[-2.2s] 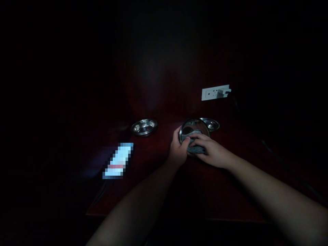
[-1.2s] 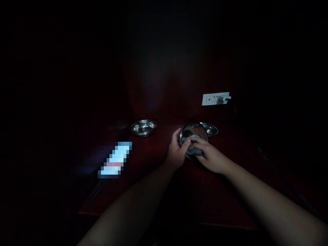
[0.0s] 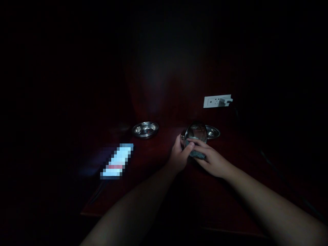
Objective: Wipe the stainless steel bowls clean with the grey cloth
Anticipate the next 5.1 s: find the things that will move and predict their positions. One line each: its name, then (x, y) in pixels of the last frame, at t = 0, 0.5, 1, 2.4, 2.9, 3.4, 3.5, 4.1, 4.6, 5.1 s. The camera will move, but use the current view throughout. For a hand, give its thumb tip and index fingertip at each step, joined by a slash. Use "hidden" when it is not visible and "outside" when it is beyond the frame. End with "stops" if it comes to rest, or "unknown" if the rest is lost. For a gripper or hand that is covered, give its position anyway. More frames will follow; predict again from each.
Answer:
grey cloth: (196, 152) (196, 156) (197, 155) (193, 152) (192, 153) (192, 154) (193, 154) (192, 153) (191, 158) (193, 152)
left hand: (192, 143)/(190, 137) (189, 141)/(187, 135) (187, 140)/(188, 142) (179, 137)/(185, 139) (180, 137)/(186, 137) (182, 137)/(185, 136) (189, 140)/(187, 137) (183, 137)/(185, 138) (179, 135)/(183, 135) (185, 137)/(187, 137)
right hand: (194, 157)/(184, 150) (194, 159)/(186, 156) (194, 159)/(184, 152) (198, 159)/(187, 154) (199, 159)/(186, 150) (198, 161)/(184, 150) (197, 160)/(183, 148) (201, 161)/(186, 148) (196, 165)/(181, 150) (203, 162)/(187, 148)

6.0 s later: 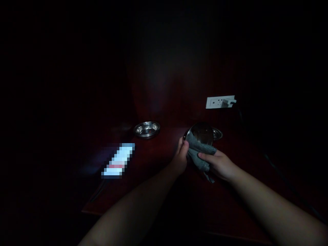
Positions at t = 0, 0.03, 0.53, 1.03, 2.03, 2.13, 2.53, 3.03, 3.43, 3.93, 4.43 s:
grey cloth: (200, 153) (200, 152) (204, 151) (210, 141) (195, 156) (194, 156) (195, 154) (196, 159) (196, 161) (197, 157) (199, 157)
right hand: (198, 154)/(194, 148) (199, 153)/(195, 147) (203, 149)/(200, 142) (212, 140)/(215, 137) (199, 163)/(186, 150) (200, 164)/(186, 150) (203, 164)/(186, 148) (197, 164)/(185, 150) (195, 169)/(185, 151) (200, 163)/(187, 147) (195, 162)/(186, 146)

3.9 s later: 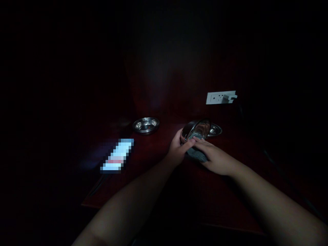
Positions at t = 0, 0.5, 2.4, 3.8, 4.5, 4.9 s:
grey cloth: (196, 152) (198, 152) hidden (194, 151) (193, 142) (193, 145)
left hand: (195, 140)/(192, 129) (194, 141)/(193, 132) (188, 133)/(192, 128) (189, 134)/(188, 130) (183, 132)/(189, 134) (183, 132)/(193, 138)

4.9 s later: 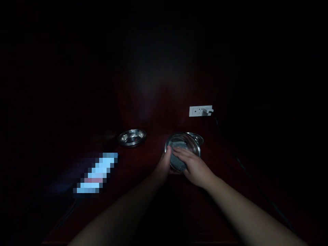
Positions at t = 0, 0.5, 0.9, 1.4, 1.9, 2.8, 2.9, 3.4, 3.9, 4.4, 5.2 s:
grey cloth: (178, 157) (180, 155) (181, 155) (177, 164) (180, 156) (180, 164) (180, 164) (179, 155) (181, 153) (180, 164) (181, 161)
left hand: (168, 144)/(178, 149) (173, 146)/(179, 147) (174, 149)/(176, 147) (168, 147)/(172, 145) (174, 149)/(178, 145) (172, 149)/(171, 140) (171, 149)/(170, 140) (173, 148)/(175, 143) (174, 150)/(174, 144) (172, 149)/(171, 142) (179, 155)/(176, 145)
right hand: (189, 167)/(173, 148) (187, 166)/(175, 148) (185, 165)/(181, 157) (179, 168)/(166, 159) (187, 168)/(171, 149) (185, 168)/(171, 160) (183, 169)/(170, 159) (186, 164)/(172, 149) (190, 162)/(178, 153) (182, 167)/(171, 159) (180, 165)/(169, 155)

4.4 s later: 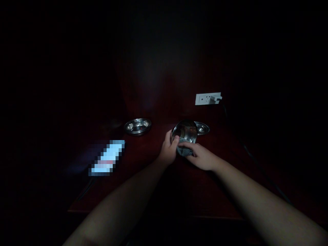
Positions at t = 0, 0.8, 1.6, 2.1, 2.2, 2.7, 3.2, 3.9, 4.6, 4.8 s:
left hand: (177, 136)/(176, 129) (184, 141)/(181, 132) (177, 135)/(177, 132) (178, 135)/(181, 134) (179, 136)/(182, 134) (177, 136)/(178, 134) (181, 138)/(180, 133) (177, 136)/(178, 133) (174, 133)/(177, 133) (174, 132)/(177, 133)

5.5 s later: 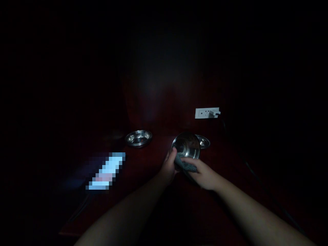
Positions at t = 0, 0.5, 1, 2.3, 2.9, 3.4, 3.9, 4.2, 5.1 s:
left hand: (174, 147)/(179, 148) (181, 150)/(181, 147) (181, 153)/(181, 147) (181, 152)/(182, 147) (183, 154)/(182, 152) (189, 157)/(187, 149) (187, 156)/(184, 151) (185, 154)/(183, 153) (182, 153)/(182, 149)
right hand: (185, 172)/(174, 165) (193, 170)/(177, 162) (190, 168)/(178, 161) (189, 169)/(176, 156) (189, 171)/(176, 164) (189, 170)/(178, 161) (187, 170)/(178, 160) (186, 171)/(175, 163) (188, 170)/(177, 164)

